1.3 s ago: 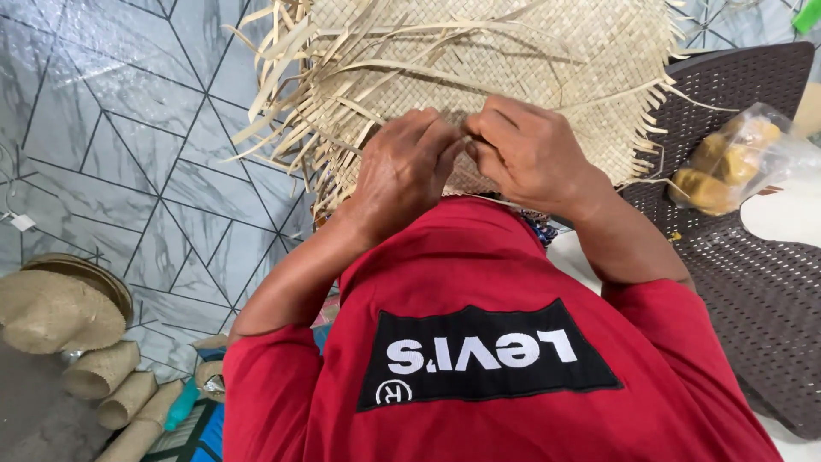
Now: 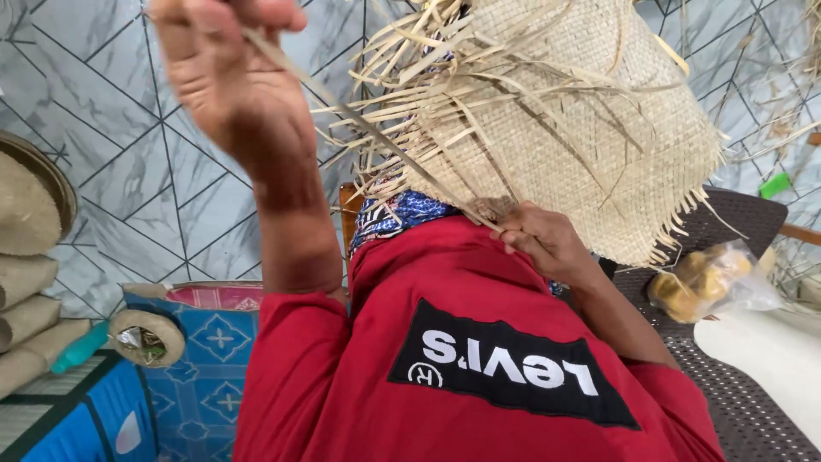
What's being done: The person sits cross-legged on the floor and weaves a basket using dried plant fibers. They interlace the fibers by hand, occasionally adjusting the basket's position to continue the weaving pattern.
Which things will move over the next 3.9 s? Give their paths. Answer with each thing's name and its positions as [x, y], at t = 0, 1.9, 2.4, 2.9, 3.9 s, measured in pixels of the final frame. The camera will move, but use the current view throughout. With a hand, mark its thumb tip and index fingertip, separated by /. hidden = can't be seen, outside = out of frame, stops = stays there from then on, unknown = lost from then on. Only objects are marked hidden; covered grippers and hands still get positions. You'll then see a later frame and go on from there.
woven straw basket with loose fibers: [552, 115] [526, 124] [518, 123] [515, 116] [514, 115]
left hand: [220, 9]/outside [437, 47]/[436, 61] [443, 63]/[436, 64] [436, 61]/[433, 61] [427, 67]/[428, 68]

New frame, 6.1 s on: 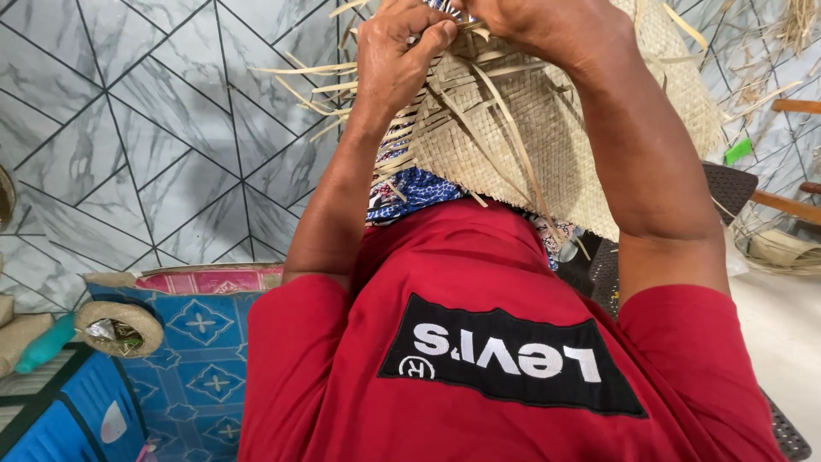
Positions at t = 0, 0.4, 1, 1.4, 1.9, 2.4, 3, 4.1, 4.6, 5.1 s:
woven straw basket with loose fibers: [558, 105] [564, 101] [589, 99] [585, 98] [588, 100] [595, 101] [591, 101] [596, 101] [600, 97] [611, 101]
left hand: [447, 23]/[452, 34] [445, 30]/[455, 29] [463, 26]/[455, 36] [460, 32]/[456, 25] [460, 21]/[456, 29] [457, 22]/[453, 34] [446, 19]/[446, 32] [453, 13]/[450, 21] [453, 23]/[458, 20] [469, 21]/[465, 27]

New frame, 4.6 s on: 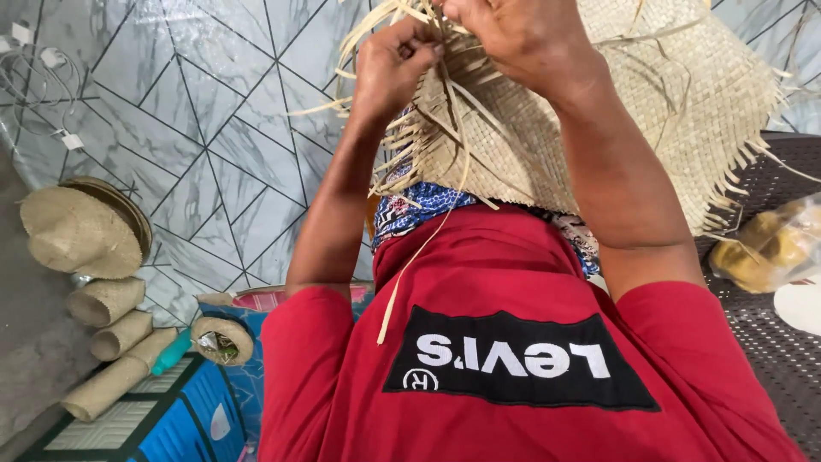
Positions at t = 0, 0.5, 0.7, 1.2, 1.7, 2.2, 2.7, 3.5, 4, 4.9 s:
woven straw basket with loose fibers: [590, 92] [599, 95] [598, 93] [602, 94] [605, 94] [609, 93] [614, 95] [614, 93] [614, 94] [605, 94]
left hand: [433, 51]/[435, 47] [442, 47]/[437, 53] [445, 47]/[445, 51] [448, 45]/[444, 54] [447, 52]/[442, 42] [451, 49]/[434, 27] [449, 63]/[436, 45] [428, 52]/[413, 50] [407, 37]/[409, 45] [432, 56]/[418, 53]

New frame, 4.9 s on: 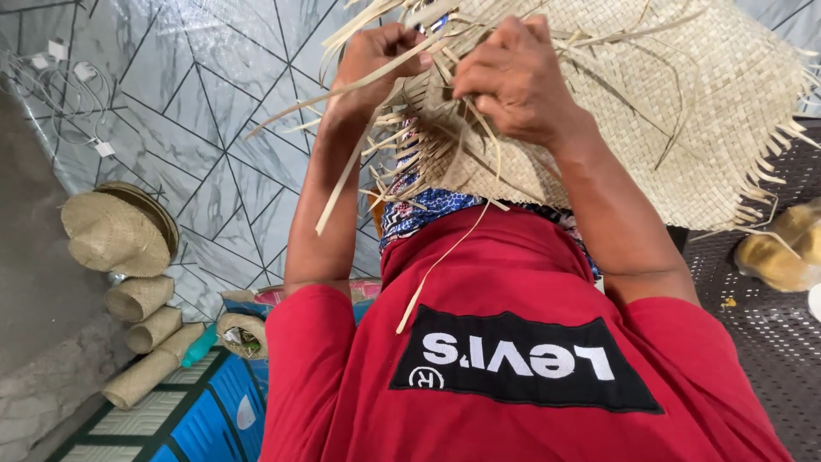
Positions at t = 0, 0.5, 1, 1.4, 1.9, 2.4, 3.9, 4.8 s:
left hand: [430, 63]/[416, 60] [434, 68]/[427, 58] [434, 65]/[422, 63] [433, 56]/[420, 74] [423, 55]/[404, 74] [431, 51]/[426, 61] [425, 60]/[424, 69] [427, 49]/[418, 72]
right hand: [467, 85]/[453, 95] [449, 93]/[469, 91] [463, 25]/[470, 36] [456, 44]/[466, 50] [451, 35]/[463, 46] [472, 66]/[437, 85] [452, 41]/[426, 29] [442, 38]/[446, 27]

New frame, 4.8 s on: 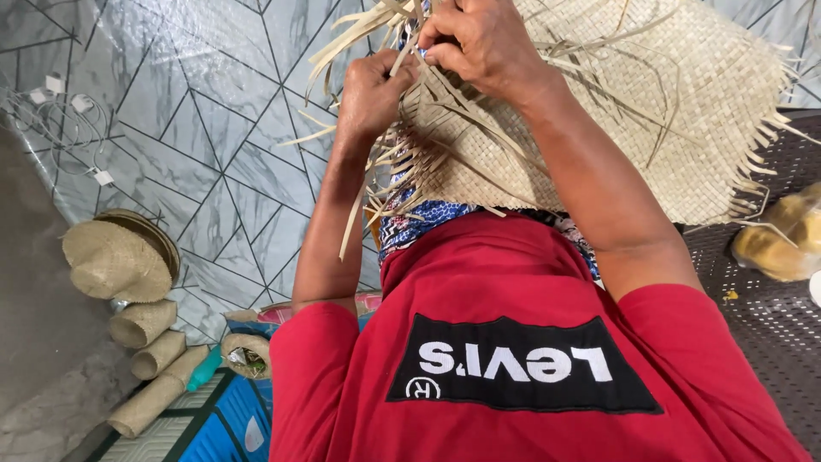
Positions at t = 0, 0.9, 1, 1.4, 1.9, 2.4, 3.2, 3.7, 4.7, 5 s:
left hand: [413, 64]/[405, 86] [415, 70]/[420, 76] [416, 72]/[420, 81] [420, 70]/[418, 86] [420, 66]/[425, 79] [422, 52]/[405, 43] [420, 58]/[411, 77] [428, 62]/[422, 66] [429, 65]/[420, 75] [428, 60]/[420, 67]
right hand: [427, 52]/[431, 42] [429, 49]/[419, 31] [436, 50]/[429, 30] [455, 37]/[440, 41] [424, 46]/[419, 46] [444, 74]/[434, 72] [449, 74]/[463, 78] [436, 34]/[445, 49] unknown

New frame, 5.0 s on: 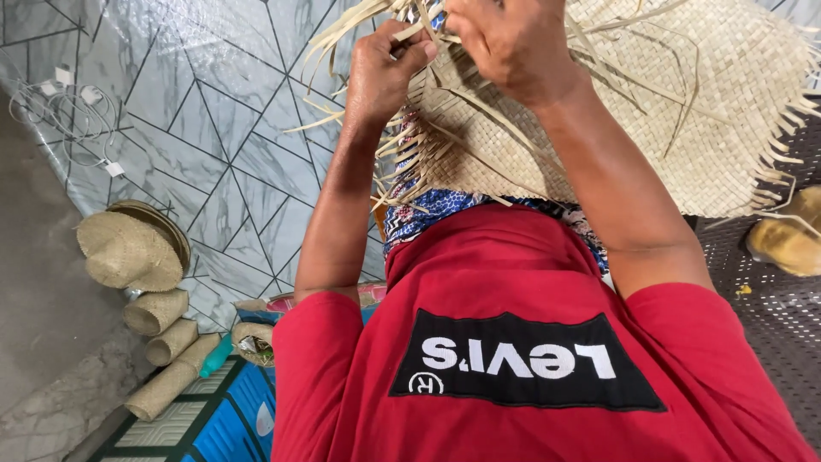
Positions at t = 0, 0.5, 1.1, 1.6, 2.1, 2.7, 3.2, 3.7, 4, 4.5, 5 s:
woven straw basket with loose fibers: [605, 82] [609, 85] [607, 83] [605, 83] [606, 83] [602, 84] [583, 95] [545, 103] [558, 79] [524, 81] [463, 88]
left hand: [432, 47]/[424, 54] [435, 55]/[432, 43] [432, 55]/[434, 48] [431, 56]/[428, 44] [433, 47]/[418, 60] [439, 42]/[432, 38] [432, 79]/[419, 83] [401, 67]/[389, 65] [344, 72]/[312, 80] [322, 112]/[313, 110] [340, 93]/[334, 102]
right hand: [448, 12]/[451, 12] [463, 38]/[475, 35] [472, 14]/[483, 16] [459, 13]/[476, 40] [462, 10]/[469, 28] [457, 35]/[468, 54] [452, 140]/[449, 79] [496, 147]/[522, 127] [620, 192]/[632, 156] [564, 216]/[567, 195] [785, 206]/[818, 186]

